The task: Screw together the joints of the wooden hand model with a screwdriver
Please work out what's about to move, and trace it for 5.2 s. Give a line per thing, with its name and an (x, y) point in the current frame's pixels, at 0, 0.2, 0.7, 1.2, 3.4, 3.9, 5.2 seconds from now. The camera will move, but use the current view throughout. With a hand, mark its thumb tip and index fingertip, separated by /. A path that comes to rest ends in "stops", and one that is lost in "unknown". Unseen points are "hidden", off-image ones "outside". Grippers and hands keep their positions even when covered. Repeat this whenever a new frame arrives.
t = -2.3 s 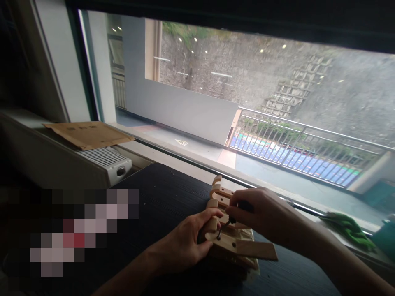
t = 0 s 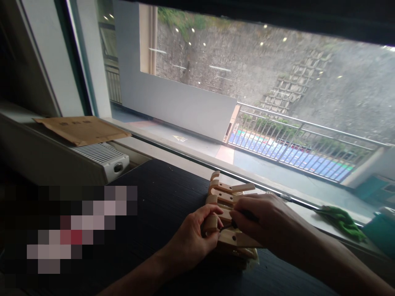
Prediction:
black-handled screwdriver: (236, 221) (236, 223) (235, 219) (238, 220) hidden (246, 233) (245, 227)
left hand: (220, 234)/(225, 216) (220, 234)/(224, 218) (220, 233)/(225, 222) (217, 235)/(223, 215) (222, 246)/(231, 228) (224, 243)/(232, 231) (224, 240)/(227, 240)
right hand: (232, 211)/(243, 228) (232, 214)/(246, 231) (232, 217)/(239, 224) (236, 220)/(244, 227) unknown

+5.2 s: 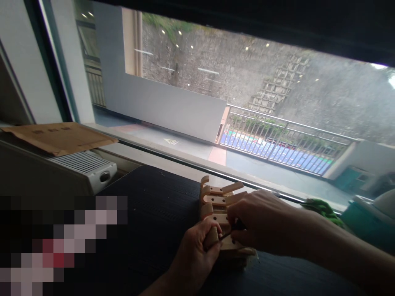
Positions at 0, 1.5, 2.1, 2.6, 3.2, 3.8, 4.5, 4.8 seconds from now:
right hand: (240, 230)/(243, 236) (239, 229)/(245, 235) (243, 232)/(238, 233) (245, 234)/(253, 239) (244, 227)/(239, 234) (244, 228)/(248, 236) (230, 220)/(242, 226) (245, 230)/(245, 238)

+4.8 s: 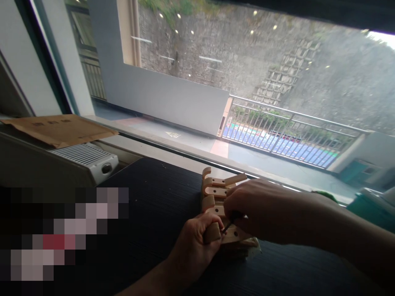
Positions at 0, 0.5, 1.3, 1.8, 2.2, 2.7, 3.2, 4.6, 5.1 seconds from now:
black-handled screwdriver: (233, 219) (235, 215) (237, 217) (235, 216) (233, 218) (232, 217) (232, 215) (250, 207) (252, 212)
left hand: (220, 235)/(223, 239) (220, 235)/(222, 238) (220, 236)/(222, 234) (220, 235)/(222, 232) (219, 237)/(223, 233) (219, 237)/(223, 234) (220, 236)/(223, 235) (218, 236)/(224, 225) (216, 231)/(222, 218)
right hand: (248, 222)/(248, 231) (245, 217)/(245, 224) (244, 219)/(239, 222) (244, 217)/(242, 220) (236, 213)/(245, 219) (232, 213)/(243, 218) (236, 216)/(240, 220) (248, 208)/(255, 217) (253, 214)/(250, 217)

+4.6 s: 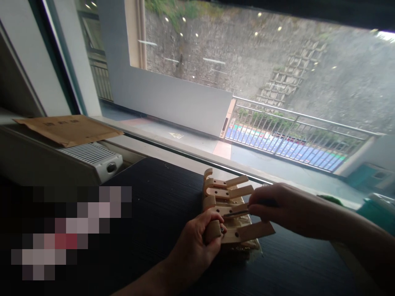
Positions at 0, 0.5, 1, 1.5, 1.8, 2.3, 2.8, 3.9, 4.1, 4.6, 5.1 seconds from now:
black-handled screwdriver: (251, 210) (253, 215) (251, 203) (243, 210) (237, 214) (235, 215) (235, 212) (227, 223) (227, 224) (229, 220) (229, 227)
curved wooden finger strip: (237, 234) (236, 234) (236, 234) (235, 235) (234, 235) (234, 236) (235, 235) (223, 237) (224, 237) (226, 235) (222, 236)
left hand: (219, 238)/(224, 227) (216, 233)/(222, 220) (217, 235)/(222, 222) (217, 234)/(223, 222) (217, 235)/(222, 222) (220, 236)/(222, 223) (220, 236)/(221, 228) (217, 235)/(217, 230) (214, 237)/(218, 228) (208, 242)/(213, 221) (208, 241)/(212, 220)
right hand: (249, 211)/(256, 220) (254, 217)/(251, 220) (252, 203)/(254, 201) (243, 203)/(245, 209) (238, 205)/(237, 210) (233, 209)/(234, 213) (239, 217)/(240, 222) (238, 228)/(236, 230) (236, 229)/(240, 231) (240, 222)/(238, 225) (229, 236)/(227, 230)

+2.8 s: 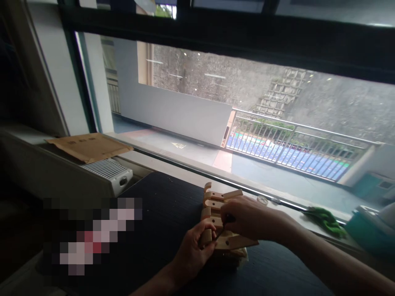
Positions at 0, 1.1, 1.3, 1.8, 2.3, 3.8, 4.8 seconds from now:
black-handled screwdriver: (226, 222) (220, 231) (221, 232) (222, 229) (222, 235) stops
curved wooden finger strip: (228, 243) (219, 244) stops
left hand: (216, 243)/(217, 236) (214, 242)/(214, 238) (211, 244)/(215, 236) (206, 249)/(210, 231) (206, 247)/(210, 230) (210, 243)/(211, 224) (215, 241)/(219, 232)
right hand: (229, 226)/(230, 231) (228, 236)/(227, 237) (227, 236)/(231, 238) (230, 231)/(229, 233) (221, 241)/(221, 237) (223, 237)/(224, 236) (227, 232)/(224, 233)

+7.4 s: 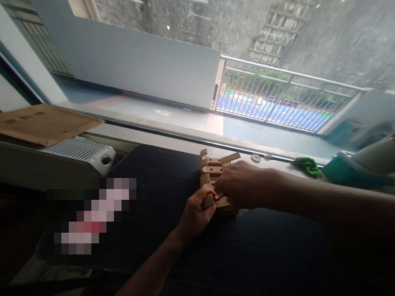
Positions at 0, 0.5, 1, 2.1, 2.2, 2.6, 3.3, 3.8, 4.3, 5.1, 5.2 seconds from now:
black-handled screwdriver: (223, 195) (222, 194) (219, 196) (221, 199) (221, 194) (226, 189) (219, 189) (224, 192) (232, 189) (228, 192) (226, 191)
curved wooden finger strip: (222, 201) (222, 202) (221, 204) (224, 204) (230, 201) stops
right hand: (225, 196)/(225, 199) (228, 193)/(228, 195) (226, 196)/(231, 198) (229, 193)/(235, 198) (228, 194)/(235, 197) (231, 194)/(237, 195) (226, 190)/(227, 192) (229, 194)/(234, 197) (232, 194)/(238, 199) stops

